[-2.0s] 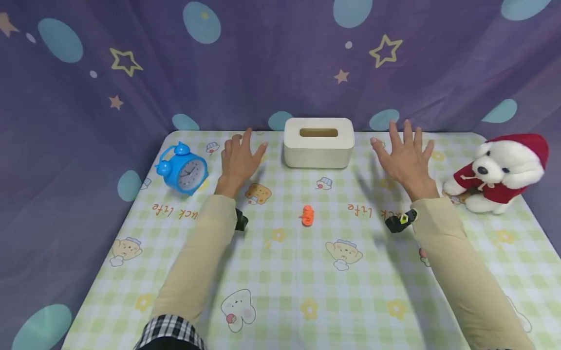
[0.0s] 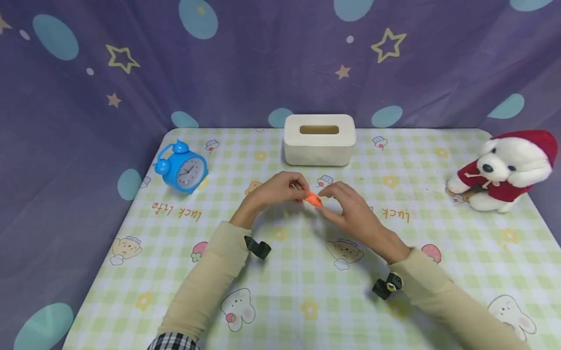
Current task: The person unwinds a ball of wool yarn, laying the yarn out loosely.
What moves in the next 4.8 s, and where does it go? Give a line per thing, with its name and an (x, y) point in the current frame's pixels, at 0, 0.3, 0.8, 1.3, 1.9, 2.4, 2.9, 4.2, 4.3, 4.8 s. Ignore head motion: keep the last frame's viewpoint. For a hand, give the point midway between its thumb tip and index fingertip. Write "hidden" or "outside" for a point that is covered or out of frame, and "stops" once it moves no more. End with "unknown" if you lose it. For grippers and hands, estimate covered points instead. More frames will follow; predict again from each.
orange wool yarn: (314, 200) (313, 199) (311, 201) (304, 184) (292, 178) (285, 177) (279, 177) (270, 169) stops
left hand: (303, 194) (302, 193) (301, 194) (289, 180) (277, 174) (271, 174) (265, 174) (254, 169) stops
right hand: (312, 203) (308, 204) (311, 198) (326, 189) (354, 173) (384, 165) (411, 166) (441, 180) (443, 182) (441, 191)

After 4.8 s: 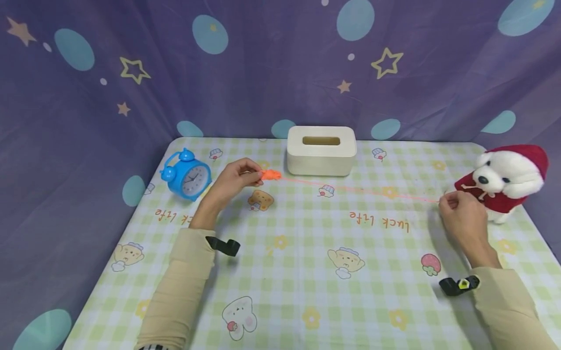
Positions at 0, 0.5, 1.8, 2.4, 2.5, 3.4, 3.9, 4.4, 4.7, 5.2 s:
orange wool yarn: (271, 175) (285, 182) (298, 183) (295, 182) (296, 180) (289, 182) (287, 182) (284, 182) stops
left hand: (257, 174) (270, 179) (283, 179) (280, 180) (280, 180) (273, 180) (271, 180) (269, 180) stops
right hand: (439, 200) (424, 208) (298, 191) (309, 183) (312, 182) (361, 174) (392, 173) (424, 177) (441, 180) (460, 183)

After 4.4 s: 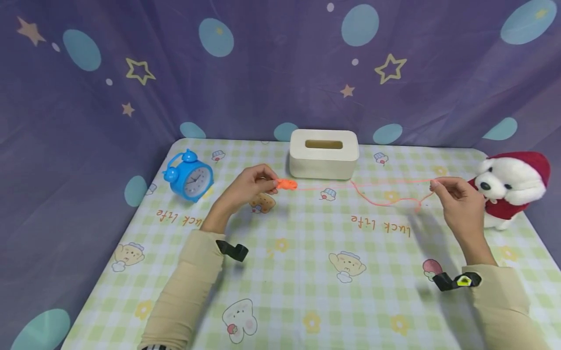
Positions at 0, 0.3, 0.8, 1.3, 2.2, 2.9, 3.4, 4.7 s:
orange wool yarn: (287, 185) (285, 184) (283, 183) (283, 183) (294, 187) (298, 189) (300, 189) (289, 187)
right hand: (426, 182) (444, 185) (462, 188) (461, 193) (412, 211) (348, 190) (307, 197) (394, 179)

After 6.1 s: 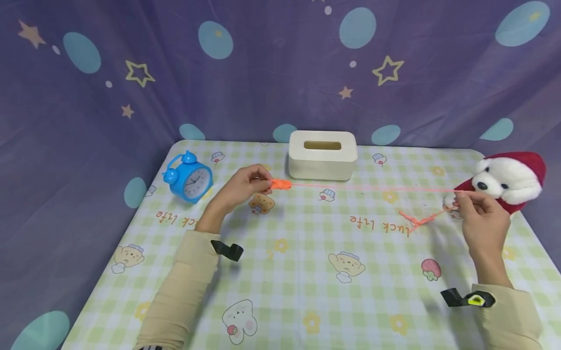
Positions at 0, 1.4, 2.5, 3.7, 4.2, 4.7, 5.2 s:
right hand: (453, 192) (478, 216) (403, 206) (293, 205) (339, 180) (372, 177) (403, 176)

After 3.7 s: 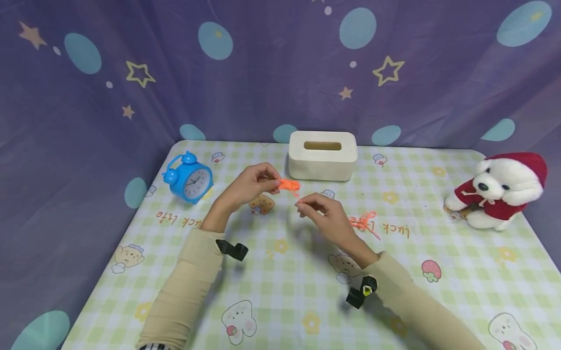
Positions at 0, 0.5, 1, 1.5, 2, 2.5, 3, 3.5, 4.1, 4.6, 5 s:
right hand: (292, 206) (338, 181) (372, 178) (403, 177) (431, 180) (458, 185) (482, 191) (433, 211) (388, 206) (311, 194) (297, 197)

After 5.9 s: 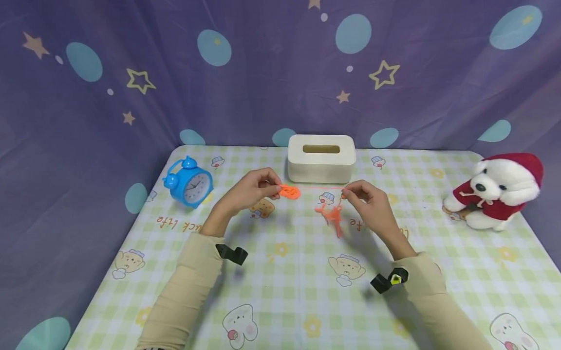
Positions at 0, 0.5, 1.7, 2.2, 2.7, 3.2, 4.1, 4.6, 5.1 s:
orange wool yarn: (289, 193) (287, 192) (281, 189) (276, 186) (280, 186) (286, 190) (295, 196) (289, 190) (282, 182)
left hand: (274, 188) (272, 187) (266, 186) (262, 183) (265, 183) (274, 184) (282, 189) (278, 186) (271, 178)
right hand: (338, 192) (367, 186) (443, 185) (467, 185) (427, 196) (385, 213) (304, 208) (318, 202) (356, 198)

